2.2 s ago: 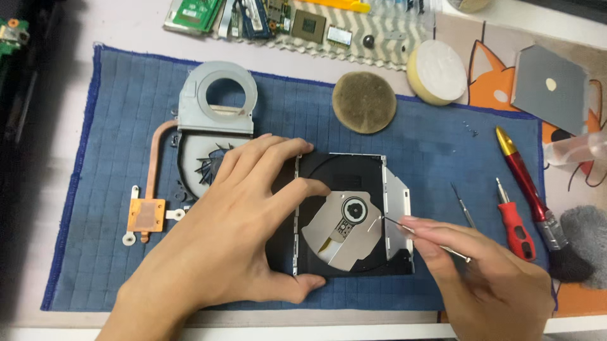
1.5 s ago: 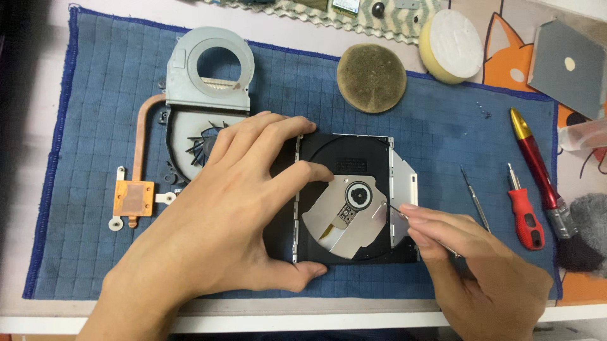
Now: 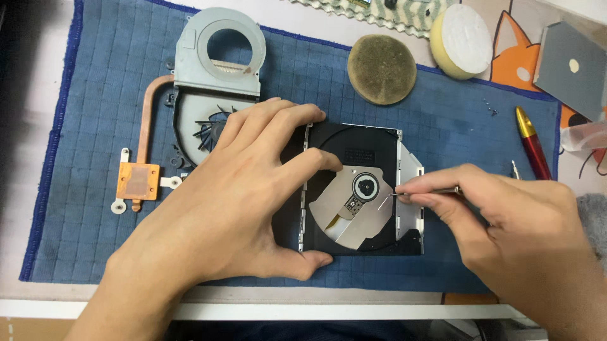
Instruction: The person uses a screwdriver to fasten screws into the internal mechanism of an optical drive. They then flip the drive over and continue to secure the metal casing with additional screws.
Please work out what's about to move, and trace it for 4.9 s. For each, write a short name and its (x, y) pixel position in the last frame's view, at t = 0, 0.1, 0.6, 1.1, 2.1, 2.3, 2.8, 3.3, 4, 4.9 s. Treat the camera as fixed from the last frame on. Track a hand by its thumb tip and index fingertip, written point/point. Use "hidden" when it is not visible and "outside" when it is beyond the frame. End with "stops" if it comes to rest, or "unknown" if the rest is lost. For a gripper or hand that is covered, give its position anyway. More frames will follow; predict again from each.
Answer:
small silver precision screwdriver: (427, 192) (426, 192) (426, 192) (428, 195) (443, 184) (442, 183) (442, 183) (442, 182) (442, 186) (432, 196)
right hand: (421, 196)/(411, 191) (426, 194)/(409, 193) (418, 197)/(411, 191) (415, 201)/(412, 192) (431, 186)/(422, 185) (431, 186)/(422, 184) (432, 182)/(423, 183) (435, 182)/(425, 184) (435, 185)/(426, 189) (416, 197)/(421, 193)

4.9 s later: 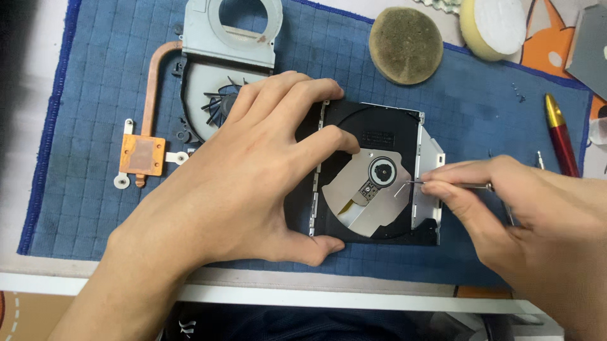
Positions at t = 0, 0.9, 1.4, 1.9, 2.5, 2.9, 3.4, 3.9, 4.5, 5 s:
small silver precision screwdriver: (451, 184) (444, 172) (426, 179) (476, 168) (547, 154) (602, 142) (603, 116) (550, 123) stops
left hand: (336, 256)/(346, 150) (337, 254)/(346, 149) (339, 253)/(348, 148) (341, 255)/(352, 149) (338, 252)/(352, 151) (339, 251)/(356, 154) (325, 234)/(335, 152) (334, 219)/(335, 147) (334, 214)/(336, 149) (330, 221)/(335, 152)
right hand: (433, 185)/(439, 180) (418, 193)/(447, 157) (423, 188)/(486, 196) (405, 195)/(470, 181) (412, 200)/(476, 207) (566, 129)/(580, 126) (605, 117)/(574, 99) (548, 122)/(531, 114) stops

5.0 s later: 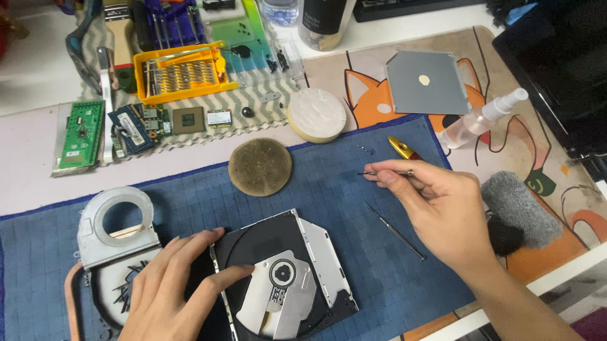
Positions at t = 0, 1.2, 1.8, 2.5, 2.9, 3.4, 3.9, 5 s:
small silver precision screwdriver: (386, 172) (281, 263) (278, 264) (278, 261) (275, 261) (272, 255) (279, 249) hidden
left hand: (260, 339)/(249, 269) outside/(240, 287) outside/(239, 287) outside/(236, 290) outside/(236, 290) outside/(234, 292) outside/(235, 292) outside/(216, 273)
right hand: (382, 173)/(371, 169) (274, 262)/(267, 263) (269, 265)/(266, 264) (268, 260)/(266, 259) (263, 261)/(262, 259) (262, 258)/(264, 257) (255, 254)/(300, 259) (282, 262)/(308, 237)

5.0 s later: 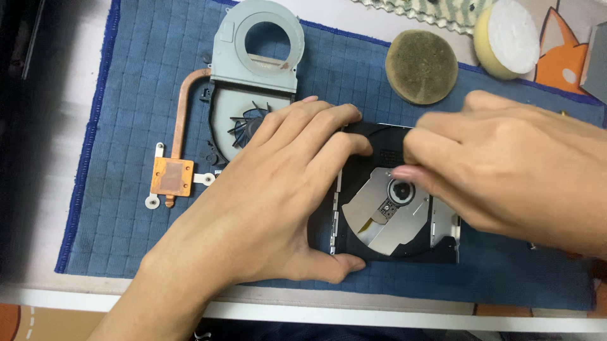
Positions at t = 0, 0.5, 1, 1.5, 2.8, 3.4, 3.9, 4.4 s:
slim optical drive: (387, 192) (387, 192) (407, 209) (414, 221) (443, 278) (456, 259) (451, 258) (473, 248)
left hand: (359, 273)/(360, 153) (363, 291)/(373, 123) (385, 294)/(413, 133) (395, 329)/(431, 145) (466, 258)/(458, 249) (467, 325)/(480, 227) (472, 315)/(471, 244) (440, 285)/(446, 174)
right hand: (401, 181)/(440, 169) (478, 147)/(475, 130) (491, 167)/(501, 157) (459, 236)/(449, 181) (508, 263)/(504, 234) (509, 257)/(517, 261) (500, 259)/(502, 255) (514, 252)/(519, 234)

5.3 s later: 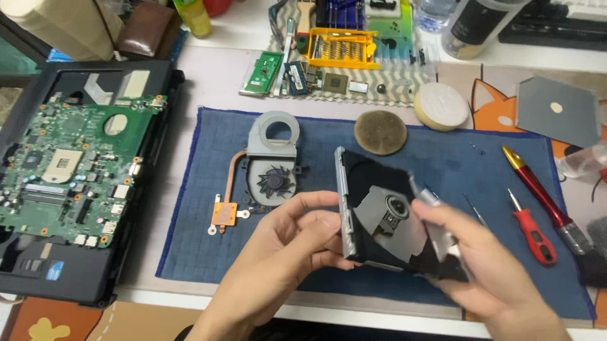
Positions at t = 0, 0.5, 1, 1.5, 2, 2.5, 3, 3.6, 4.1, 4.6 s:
slim optical drive: (394, 216) (398, 227) (413, 233) (396, 237) (388, 227) (401, 207) (386, 214) (378, 211) (385, 209) (384, 211)
left hand: (333, 218)/(343, 203) (330, 210)/(326, 205) (373, 237)/(352, 191) (359, 236)/(337, 209) (367, 214)/(356, 181) (366, 207)/(356, 192) (363, 219)/(371, 186) (352, 220)/(358, 178) (356, 217)/(361, 173) (357, 214)/(354, 160)
right hand: (414, 206)/(415, 212) (410, 222)/(392, 232) (431, 227)/(407, 234) (415, 228)/(402, 230) (402, 225)/(380, 240) (517, 192)/(484, 228) (452, 222)/(473, 247) (446, 222)/(467, 245) (443, 227)/(469, 238) (448, 223)/(476, 244)

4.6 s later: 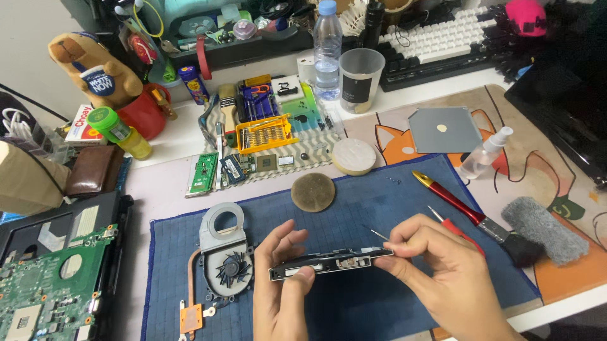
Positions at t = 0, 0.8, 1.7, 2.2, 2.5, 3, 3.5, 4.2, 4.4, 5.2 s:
slim optical drive: (328, 264) (330, 262) (328, 268) (323, 262) (326, 256) (340, 256) (332, 264) (326, 274) (325, 275) (331, 251)
longer silver precision screwdriver: (424, 244) (424, 244) (424, 244) (424, 244) (424, 244) (400, 260) (367, 283) (361, 287) (355, 288) (345, 266)
left hand: (307, 275)/(294, 226) (307, 273)/(309, 237) (306, 271)/(308, 242) (306, 260)/(303, 247) (308, 258)/(306, 244) (320, 267)/(319, 252) (321, 278)/(321, 256) (315, 292)/(328, 267) (314, 291)/(327, 266) (315, 266)/(321, 242)
right hand: (379, 257)/(406, 268) (381, 257)/(403, 267) (381, 256)/(408, 264) (442, 209)/(443, 205) (434, 227)/(437, 213) (429, 221)/(430, 220) (392, 281)/(366, 267) (396, 296)/(356, 277) (383, 289)/(350, 278) (368, 278)/(346, 255)

